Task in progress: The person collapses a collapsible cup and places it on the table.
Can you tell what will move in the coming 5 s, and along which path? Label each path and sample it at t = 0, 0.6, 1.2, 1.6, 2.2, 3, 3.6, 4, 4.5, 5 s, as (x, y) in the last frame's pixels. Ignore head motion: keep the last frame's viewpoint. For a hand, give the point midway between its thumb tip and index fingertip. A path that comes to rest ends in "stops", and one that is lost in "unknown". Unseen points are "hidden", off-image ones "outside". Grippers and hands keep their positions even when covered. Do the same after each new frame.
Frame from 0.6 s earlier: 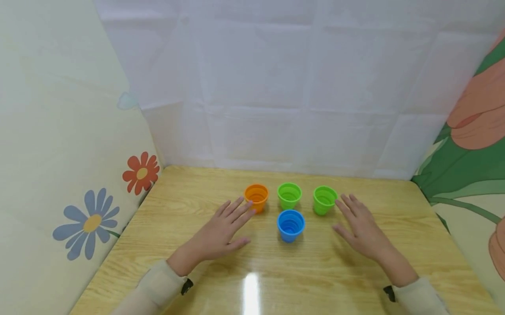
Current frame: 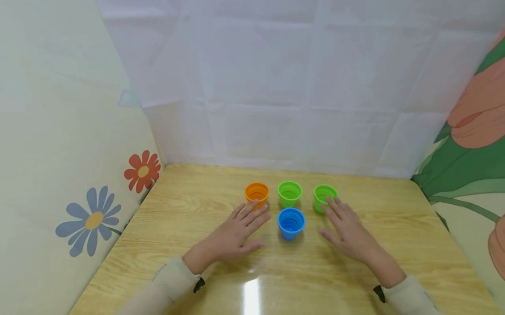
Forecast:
blue collapsible cup: (291, 223) (291, 223) (291, 223) (291, 223) (290, 235) (286, 234) (286, 234) (286, 233) (285, 228) (288, 223)
left hand: (250, 227) (257, 228) (259, 228) (262, 229) (265, 230) (263, 223) (262, 223) (262, 223) (261, 220) (263, 216)
right hand: (303, 216) (292, 220) (286, 223) (282, 229) (283, 232) (276, 224) (275, 223) (275, 223) (276, 220) (278, 216)

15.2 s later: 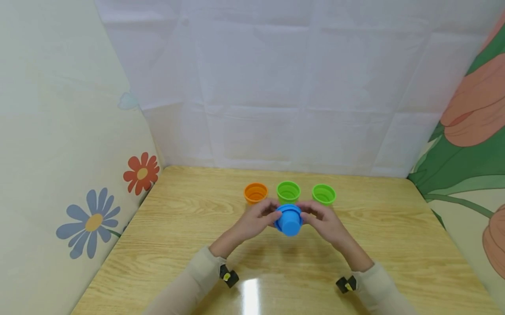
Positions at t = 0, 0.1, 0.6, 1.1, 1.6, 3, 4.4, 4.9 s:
right hand: (280, 209) (279, 209) (279, 208) (279, 209) (278, 211) (274, 217) (275, 212) (279, 209)

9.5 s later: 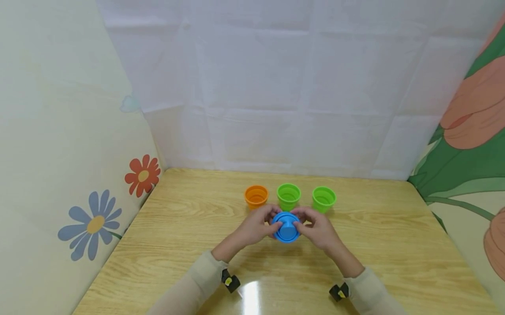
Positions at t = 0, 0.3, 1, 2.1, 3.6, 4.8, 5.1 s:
blue collapsible cup: (286, 227) (286, 228) (286, 229) (286, 229) (293, 228) (304, 231) (307, 233)
left hand: (267, 219) (267, 219) (266, 220) (265, 219) (269, 218) (280, 234) (282, 237)
right hand: (274, 216) (274, 217) (275, 219) (275, 217) (283, 215) (290, 217) (292, 220)

